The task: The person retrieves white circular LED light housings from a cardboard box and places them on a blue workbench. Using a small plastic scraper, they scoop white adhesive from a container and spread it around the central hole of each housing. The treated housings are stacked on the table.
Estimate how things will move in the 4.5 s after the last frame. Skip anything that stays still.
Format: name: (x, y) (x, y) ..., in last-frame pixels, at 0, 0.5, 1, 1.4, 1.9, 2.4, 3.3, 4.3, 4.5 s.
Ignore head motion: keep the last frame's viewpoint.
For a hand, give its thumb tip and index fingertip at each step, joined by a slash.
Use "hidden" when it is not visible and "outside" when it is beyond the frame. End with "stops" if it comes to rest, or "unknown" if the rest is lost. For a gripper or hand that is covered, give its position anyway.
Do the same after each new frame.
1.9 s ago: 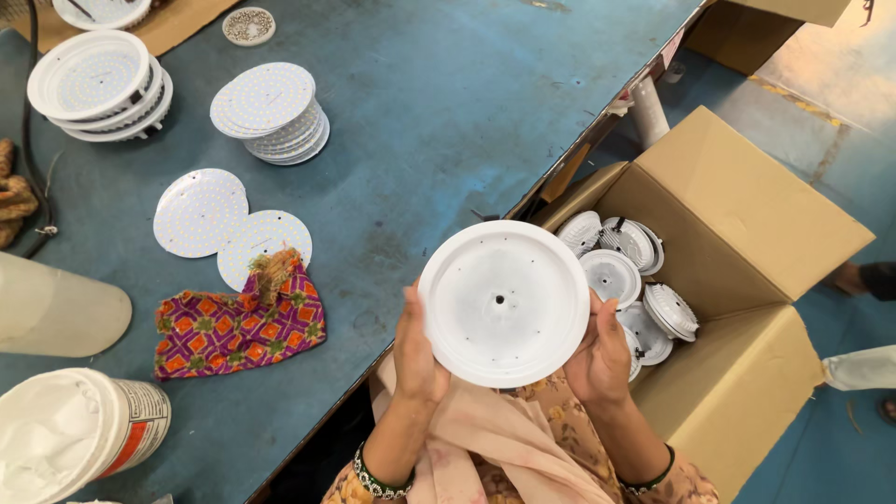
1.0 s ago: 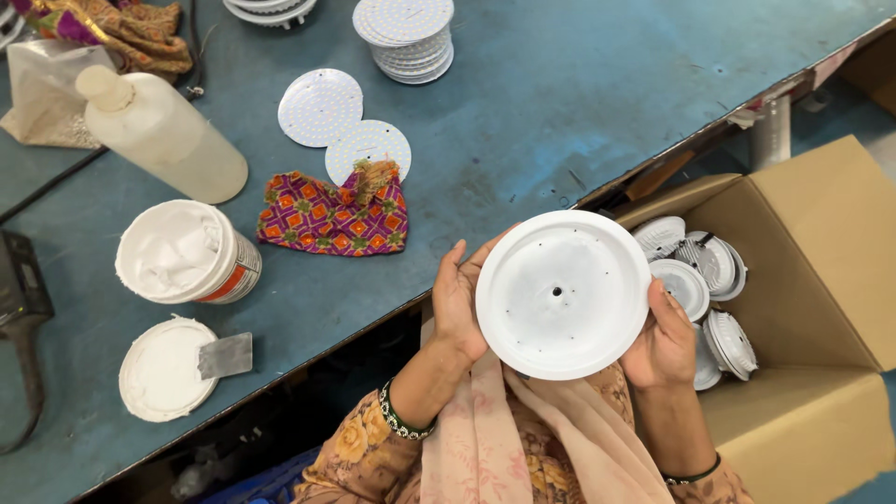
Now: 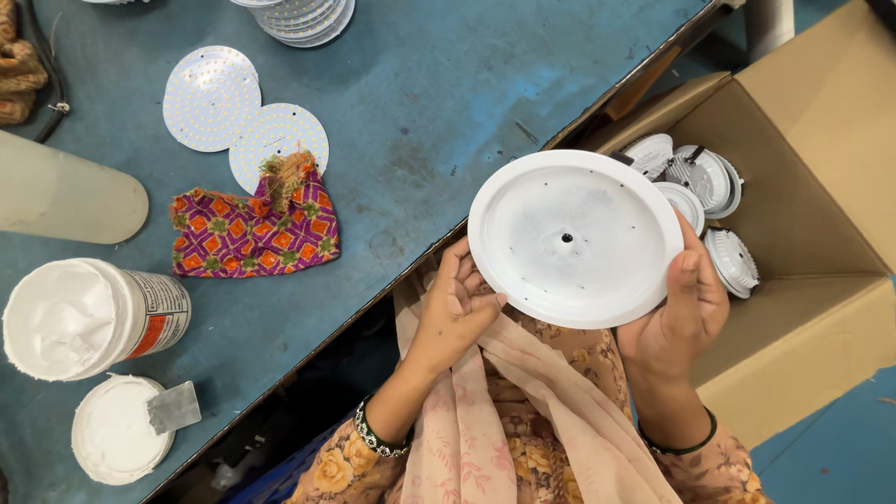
white round light housing: (574, 239) (578, 250) (521, 283) (500, 304) (547, 275) (548, 224) (370, 59) stops
left hand: (500, 298)/(484, 234) (505, 291)/(491, 239) (499, 295)/(470, 232) (490, 271)/(488, 256) (495, 296)/(498, 252) (473, 291)/(476, 241) (407, 182)/(372, 155) (462, 234)/(472, 162) (466, 223)/(471, 149)
right hand: (691, 259)/(667, 210) (696, 274)/(675, 232) (592, 350)/(586, 302) (561, 378)/(551, 339) (636, 338)/(624, 279) (636, 211)/(605, 195) (492, 164)/(468, 159) (659, 210)/(651, 218) (658, 214)/(653, 219)

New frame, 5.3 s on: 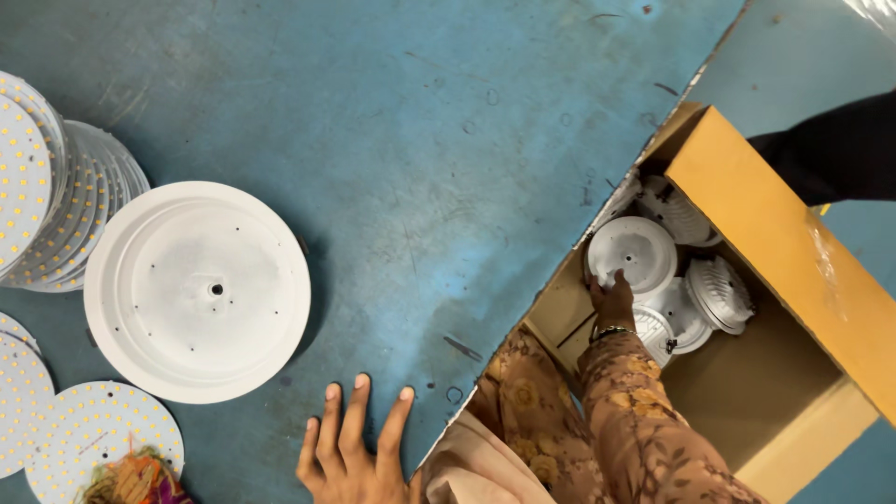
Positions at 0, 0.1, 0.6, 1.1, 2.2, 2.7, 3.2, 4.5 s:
white round light housing: (631, 256) (639, 256) (610, 286) outside outside outside outside outside
left hand: (419, 438)/(401, 390) (420, 439)/(404, 390) (437, 464)/(397, 402) outside outside outside outside outside
right hand: (624, 263)/(608, 262) (624, 257)/(611, 259) (626, 321)/(621, 301) outside/(573, 435) outside outside outside outside

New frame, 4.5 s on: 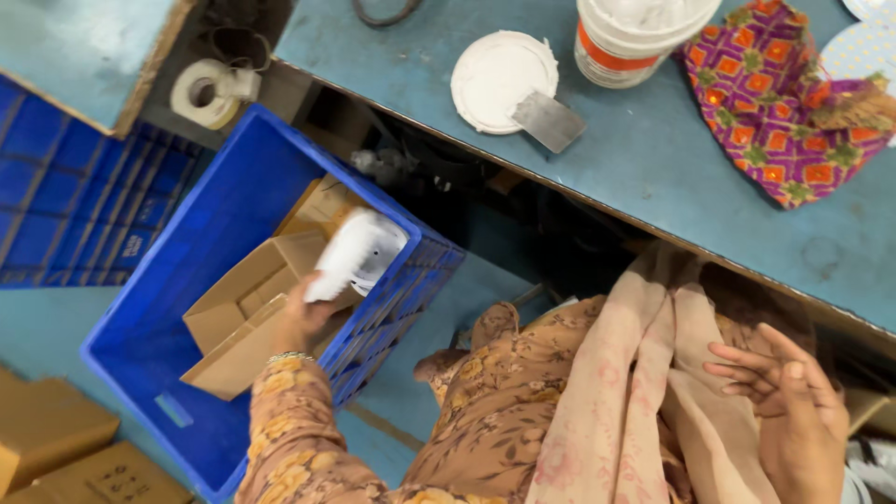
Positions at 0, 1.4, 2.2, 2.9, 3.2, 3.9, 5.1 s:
white round light housing: outside outside (758, 503) outside outside (894, 503) outside
left hand: (321, 264)/(332, 258) outside outside outside outside (842, 351)/outside outside
right hand: (795, 366)/(763, 329) outside outside outside outside outside outside

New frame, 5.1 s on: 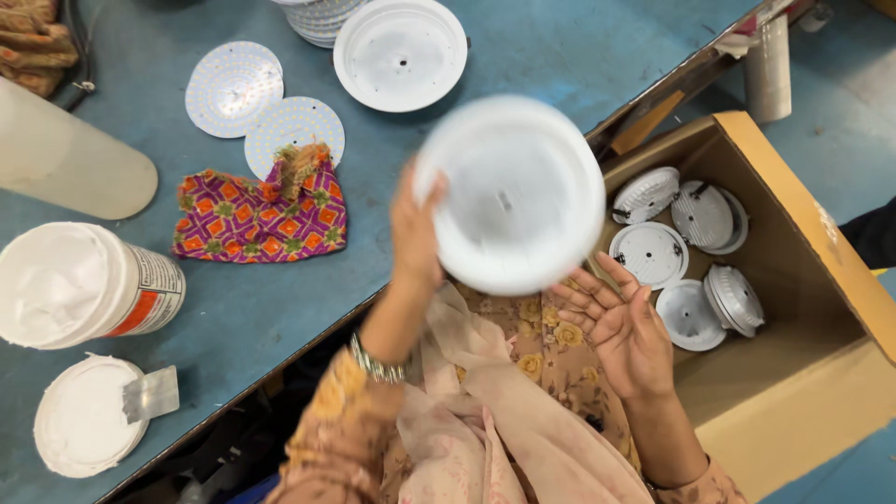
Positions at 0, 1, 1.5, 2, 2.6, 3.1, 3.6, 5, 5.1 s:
white round light housing: (508, 196) (377, 52) stops
white round light housing: (738, 298) (738, 298) (728, 276) (685, 273) (595, 294) (427, 249) (394, 276) (463, 249) (464, 248)
white round light housing: (722, 304) (722, 304) (716, 280) (672, 277) (597, 306) (603, 301) (628, 270) (660, 270) (651, 266)
left hand: (442, 179)/(432, 156) (552, 196)/(564, 133) (542, 195)/(553, 168) (539, 180)/(560, 149) (589, 309)/(609, 317) (384, 250)/(370, 233) (332, 284)/(342, 262) (378, 285)/(370, 258) (377, 283)/(370, 256)
right hand: (646, 284)/(597, 257) (698, 272)/(701, 286) (735, 253)/(717, 262) (699, 268)/(690, 265) (697, 288)/(623, 265) (717, 308)/(650, 276) (736, 305)/(688, 266) (747, 313)/(710, 267) (734, 305)/(698, 260)

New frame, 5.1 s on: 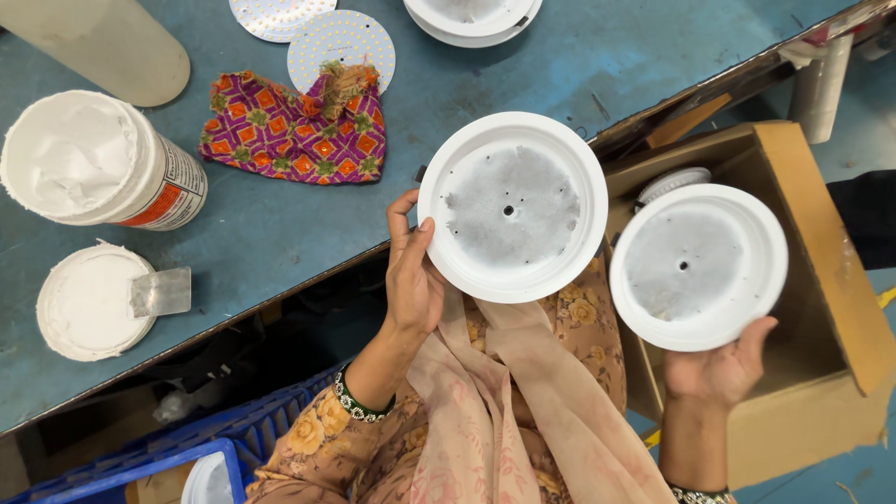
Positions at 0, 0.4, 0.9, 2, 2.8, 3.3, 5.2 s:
white round light housing: (511, 209) (499, 202) (482, 191) (517, 201) (631, 44) outside outside
white round light housing: (696, 266) (634, 60) (597, 31) stops
left hand: (425, 220)/(421, 192) (415, 223)/(408, 191) (402, 213)/(398, 186) (426, 219)/(427, 187) (429, 157)/(404, 121) (431, 157)/(406, 123) unknown
right hand: (772, 319)/(741, 271) (691, 106)/(668, 82) (612, 165)/(630, 130) (676, 220)/(637, 178) (703, 63)/(690, 48) (644, 45)/(709, 15) (684, 205)/(710, 203)

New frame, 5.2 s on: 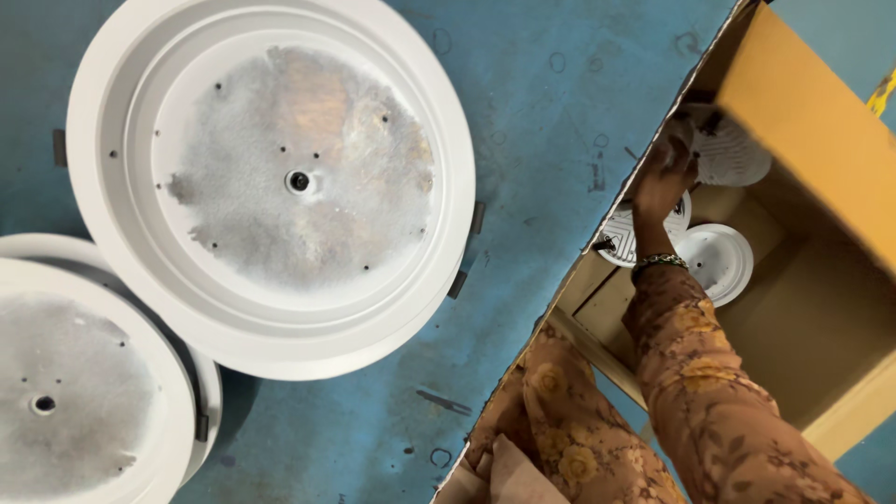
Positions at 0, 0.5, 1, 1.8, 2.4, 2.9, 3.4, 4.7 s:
white round light housing: hidden (656, 184) (664, 233) outside outside outside outside outside
white round light housing: hidden (647, 195) (656, 263) (567, 456) outside outside outside outside
right hand: (647, 155)/(681, 138) (642, 196)/(684, 184) (683, 276)/(706, 253) (660, 442)/(624, 385) outside/(689, 503) outside outside outside

